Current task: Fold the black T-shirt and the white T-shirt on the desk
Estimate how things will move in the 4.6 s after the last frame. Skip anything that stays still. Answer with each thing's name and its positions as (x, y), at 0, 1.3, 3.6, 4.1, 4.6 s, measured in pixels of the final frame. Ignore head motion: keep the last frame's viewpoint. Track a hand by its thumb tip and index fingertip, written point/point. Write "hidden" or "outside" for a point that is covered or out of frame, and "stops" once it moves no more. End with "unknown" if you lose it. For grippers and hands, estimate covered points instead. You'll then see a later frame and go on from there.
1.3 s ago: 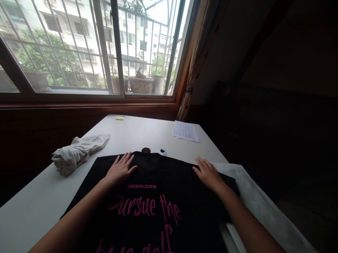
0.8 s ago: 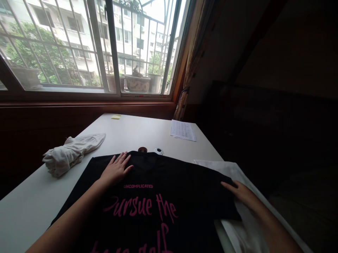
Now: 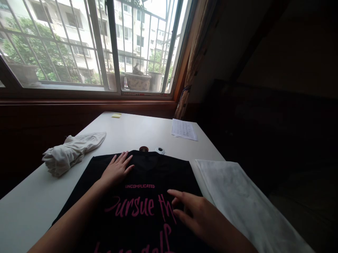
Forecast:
right hand: (180, 207)/(171, 188) (218, 223)/(213, 219) unknown

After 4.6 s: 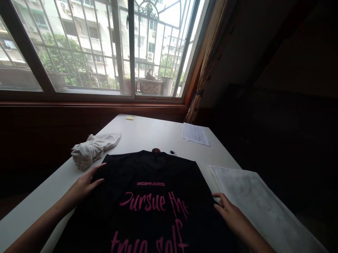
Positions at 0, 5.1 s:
black T-shirt with pink lettering: (151, 213) (166, 191)
left hand: (104, 178)/(104, 164) (131, 139)/(130, 136)
right hand: (216, 201)/(212, 197) (237, 178)/(244, 172)

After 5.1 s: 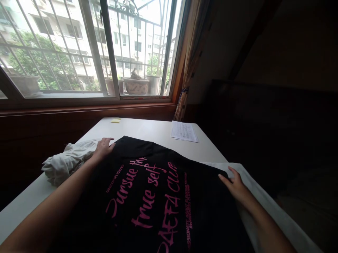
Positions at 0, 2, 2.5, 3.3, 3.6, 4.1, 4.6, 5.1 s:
black T-shirt with pink lettering: (153, 197) (155, 208) (158, 199) (155, 186) (155, 190) (152, 198) stops
left hand: (114, 144)/(114, 141) (110, 155)/(109, 151) (120, 146)/(116, 141) (112, 135)/(110, 133) (114, 146)/(115, 140) (134, 180)/(137, 167) (124, 176)/(126, 164) (119, 173)/(118, 162)
right hand: (221, 174)/(228, 167) (218, 171)/(215, 170) (218, 175)/(215, 165) (205, 147)/(204, 141) (201, 156)/(202, 149) (152, 177)/(154, 163) (160, 177)/(163, 165) (176, 171)/(180, 163)

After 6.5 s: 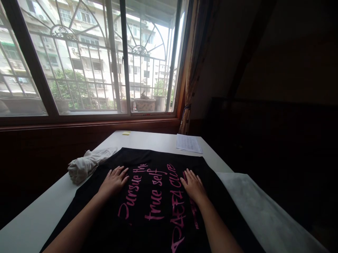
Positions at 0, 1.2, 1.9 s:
black T-shirt with pink lettering: (157, 198) (157, 198) (159, 207)
left hand: (126, 178)/(128, 169) (113, 173)/(111, 165) (108, 172)/(109, 166)
right hand: (182, 178)/(185, 171) (182, 179)/(185, 172) (184, 183)/(179, 176)

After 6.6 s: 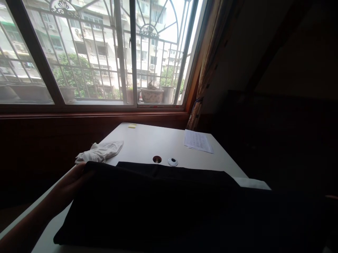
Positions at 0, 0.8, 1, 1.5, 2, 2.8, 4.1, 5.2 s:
black T-shirt with pink lettering: (168, 205) (172, 200) (173, 201) (167, 199) (162, 194) (162, 201) (174, 201) (172, 199)
left hand: (93, 169)/(96, 169) (117, 160)/(117, 158) (122, 163)/(121, 162) (122, 163)/(121, 159) (117, 160)/(116, 155) (118, 157)/(118, 152) (128, 162)/(123, 163) (123, 160)/(124, 157)

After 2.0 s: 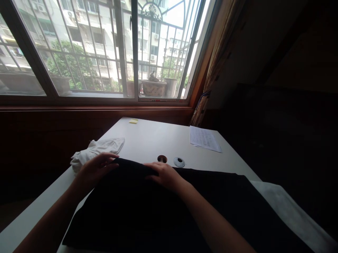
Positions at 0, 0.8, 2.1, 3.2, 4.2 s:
black T-shirt with pink lettering: (174, 207) (173, 212) (184, 209) (181, 205) (173, 205)
left hand: (119, 165)/(117, 158) (120, 160)/(119, 153) (131, 164)/(125, 165) (125, 160)/(126, 157) (164, 174)/(161, 162)
right hand: (147, 179)/(142, 166) (175, 178)/(176, 177) unknown

